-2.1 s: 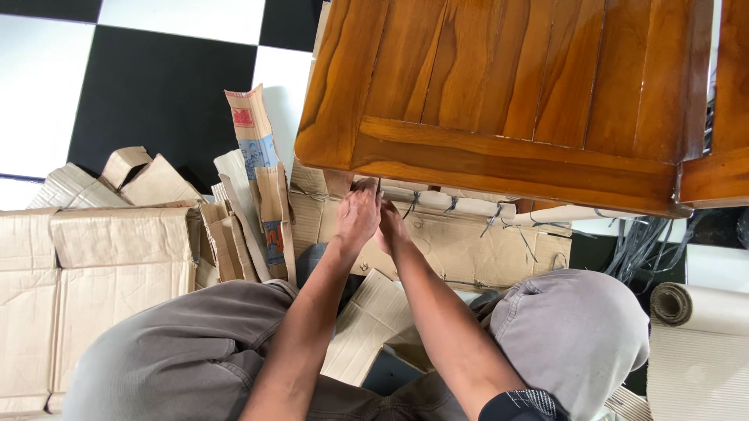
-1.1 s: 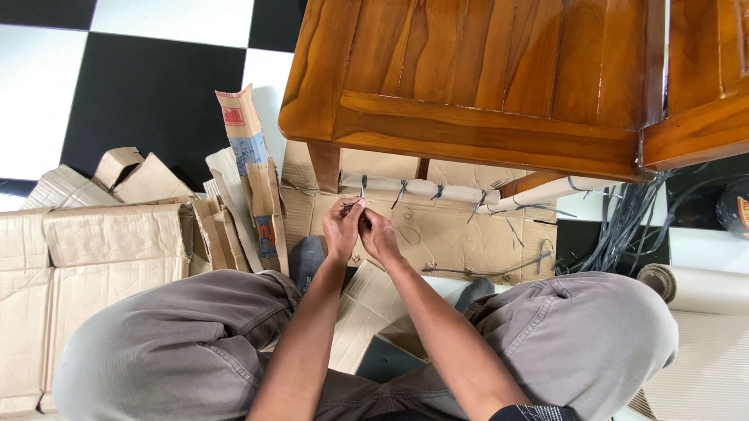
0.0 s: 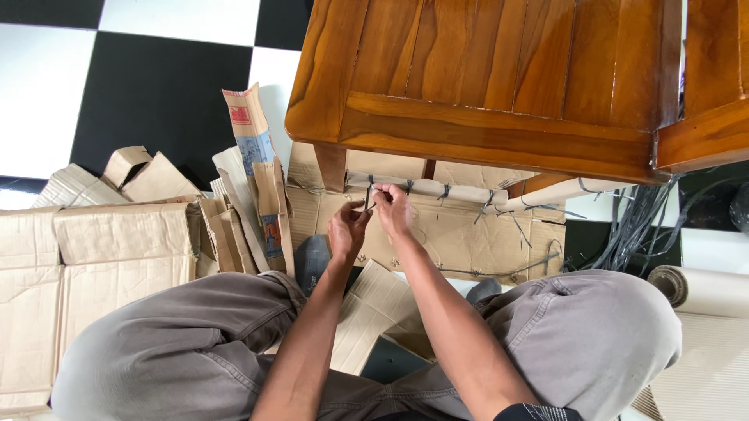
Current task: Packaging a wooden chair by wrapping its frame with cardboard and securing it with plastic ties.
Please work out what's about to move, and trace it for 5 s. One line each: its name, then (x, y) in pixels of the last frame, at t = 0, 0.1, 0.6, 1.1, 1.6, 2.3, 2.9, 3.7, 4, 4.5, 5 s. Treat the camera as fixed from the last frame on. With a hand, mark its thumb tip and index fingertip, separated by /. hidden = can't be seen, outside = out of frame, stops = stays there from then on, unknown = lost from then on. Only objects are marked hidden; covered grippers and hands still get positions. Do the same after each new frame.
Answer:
black plastic tie: (369, 196) (371, 198) (367, 189) (368, 189) (369, 185) (369, 187) (370, 189) (372, 183) (370, 181) (374, 189) (377, 188)
left hand: (371, 214)/(366, 205) (368, 213)/(367, 209) (363, 196)/(363, 196) (360, 180)/(362, 185) (365, 183)/(367, 190) (368, 184)/(369, 187) (363, 184)/(361, 185) (372, 180)/(370, 179) (367, 172)/(369, 171) (367, 168)/(367, 169) (367, 169)/(366, 179)
right hand: (373, 191)/(374, 186) (374, 192)/(374, 186) (372, 193)/(369, 184) (374, 191)/(371, 188) (373, 192)/(369, 193) (372, 193)/(366, 188) (368, 194)/(366, 191) (372, 192)/(373, 193) (371, 197)/(372, 198) stops

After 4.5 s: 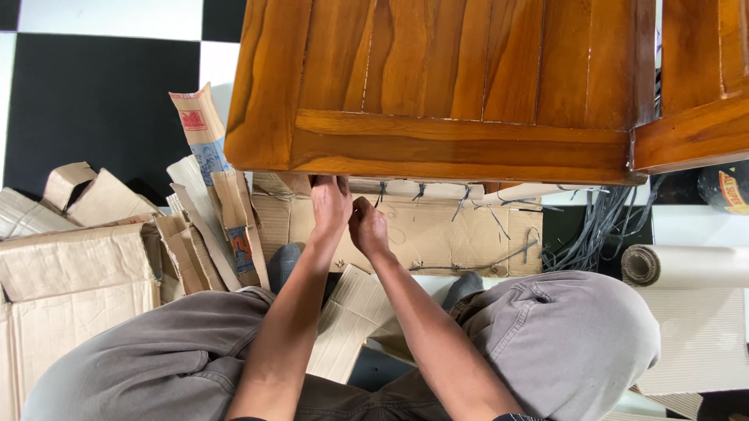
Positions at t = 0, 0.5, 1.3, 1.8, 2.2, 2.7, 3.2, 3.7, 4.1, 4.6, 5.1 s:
left hand: (342, 175)/(342, 176) (343, 176)/(342, 185) (337, 185)/(336, 177) (343, 189)/(339, 178) stops
right hand: (350, 213)/(349, 212) (351, 213)/(351, 213) (352, 201)/(347, 192) (349, 204)/(344, 195) (349, 198)/(349, 193) (353, 196)/(345, 195) (350, 189)/(344, 187) (350, 187)/(358, 186) (370, 188)/(368, 185) (354, 209)/(348, 194) (346, 200)/(344, 197)

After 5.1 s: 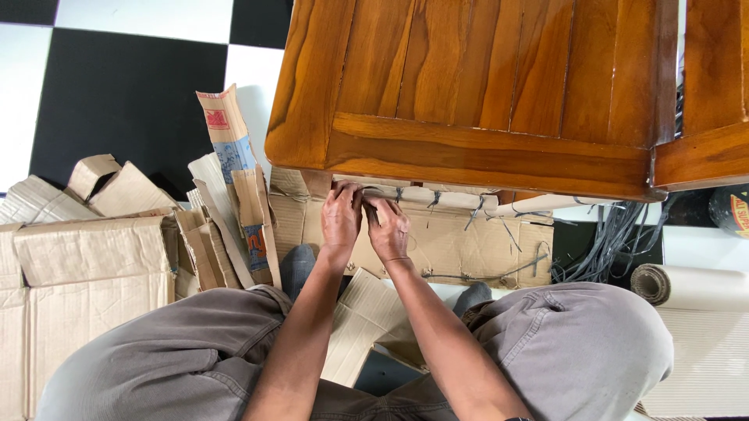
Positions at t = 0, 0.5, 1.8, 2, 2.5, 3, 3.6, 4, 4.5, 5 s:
black plastic tie: (366, 191) (365, 191) (361, 188) (361, 189) (359, 192) (357, 191) (357, 192) (356, 194) (353, 197) (419, 190)
left hand: (362, 193)/(363, 189) (363, 195)/(364, 188) (358, 193)/(360, 189) (361, 194)/(359, 190) (355, 200)/(356, 195) (353, 197)/(354, 196) (355, 197)/(354, 196) (350, 195)/(350, 195) (346, 190)/(345, 189) (346, 197)/(344, 187)
right hand: (361, 202)/(359, 199) (366, 198)/(363, 197) (363, 196)/(360, 191) (364, 198)/(363, 195) (363, 199)/(361, 194) (363, 198)/(360, 194) (364, 199)/(361, 195) (368, 206)/(368, 198) (360, 213)/(364, 205) (397, 207)/(399, 201)

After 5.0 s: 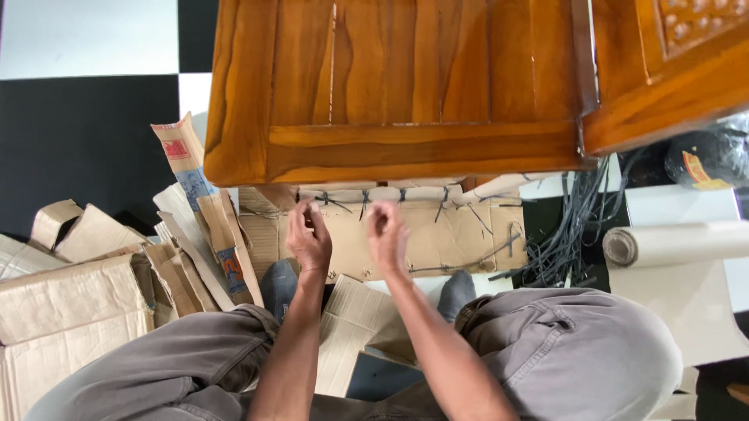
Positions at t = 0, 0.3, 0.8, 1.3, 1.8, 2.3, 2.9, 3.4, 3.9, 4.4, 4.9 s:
varnished wooden chair: (410, 80) (410, 80) (408, 68) (415, 27) (419, 33) (409, 39) (372, 44) stops
large flat cardboard sheet: (356, 226) (356, 226) (380, 217) (386, 187) (382, 183) (398, 166) stops
black plastic tie: (486, 257) (486, 257) (486, 257) (486, 257) (486, 257) (486, 257) (486, 257) (486, 257) (486, 257) (507, 202) (485, 236)
left hand: (314, 207)/(311, 198) (246, 199)/(265, 202) (240, 178)/(246, 160) (258, 128)/(263, 102) (317, 163)/(335, 173) (343, 194)/(348, 179) (425, 248)/(424, 253) (451, 260)/(447, 260) (448, 267)/(444, 262) (452, 263)/(448, 261) (465, 248)/(463, 251)
right hand: (367, 211)/(369, 205) (482, 181)/(492, 174) (494, 170)/(501, 164) (502, 79)/(526, 94) (556, 72)/(542, 58) (520, 116)/(495, 122) (444, 239)/(446, 239) (461, 254)/(463, 254) (466, 224)/(476, 211) (471, 228)/(473, 221) (453, 262)/(457, 258)

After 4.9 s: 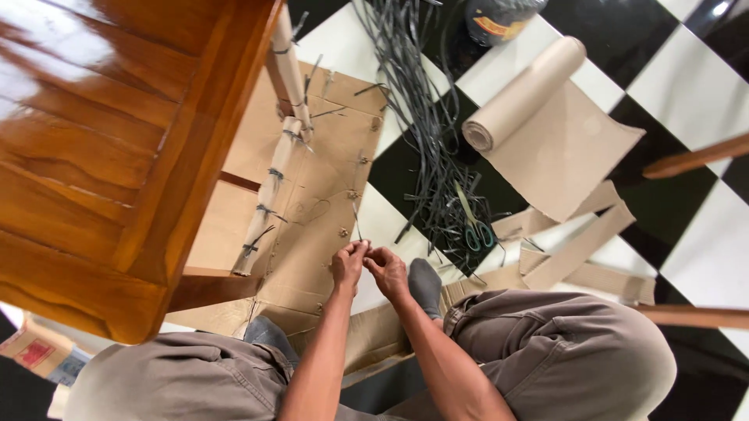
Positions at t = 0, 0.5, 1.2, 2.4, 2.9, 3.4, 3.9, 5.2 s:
black plastic tie: (358, 232) (361, 241) (365, 247) (363, 241) (390, 262) (391, 277) (412, 242) (373, 228)
left hand: (365, 242)/(368, 244) (365, 228)/(361, 226) (367, 249)/(363, 248) (369, 251)/(369, 251) (371, 259)/(364, 253) (378, 270)/(375, 266) (398, 258)/(399, 254) (366, 254)/(365, 251)
right hand: (363, 261)/(366, 255) (373, 298)/(371, 293) (415, 244)/(407, 223) (367, 260)/(368, 262) (386, 262)/(383, 265) (390, 265)/(387, 265) (409, 250)/(407, 250) (371, 237)/(366, 244)

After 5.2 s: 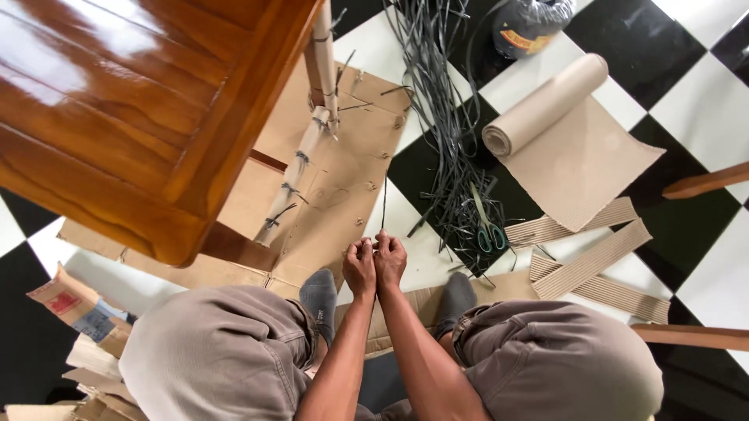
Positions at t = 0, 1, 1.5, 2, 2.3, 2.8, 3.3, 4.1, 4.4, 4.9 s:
black plastic tie: (384, 222) (353, 221) (299, 264) (268, 326) (270, 335) (269, 337) (262, 342) (273, 360) (273, 360) (276, 263)
folded cardboard strip with blue and red print: (119, 341) (119, 341) (119, 341) (119, 341) (119, 341) outside outside (117, 419) (177, 356) (161, 334)
left hand: (376, 249)/(375, 246) (358, 238)/(355, 235) (283, 288)/(281, 285) (234, 334)/(232, 328) (197, 371)/(186, 371) (192, 392)/(182, 394) (154, 395)/(145, 402) (210, 342)/(224, 335) (222, 317)/(228, 305) (205, 302)/(216, 292)
right hand: (382, 232)/(377, 239) (354, 234)/(355, 235) (293, 271)/(297, 274) (252, 333)/(260, 337) (244, 341)/(252, 342) (246, 346)/(253, 345) (236, 339)/(235, 341) (224, 316)/(242, 337) (272, 275)/(267, 300) (310, 250)/(305, 243)

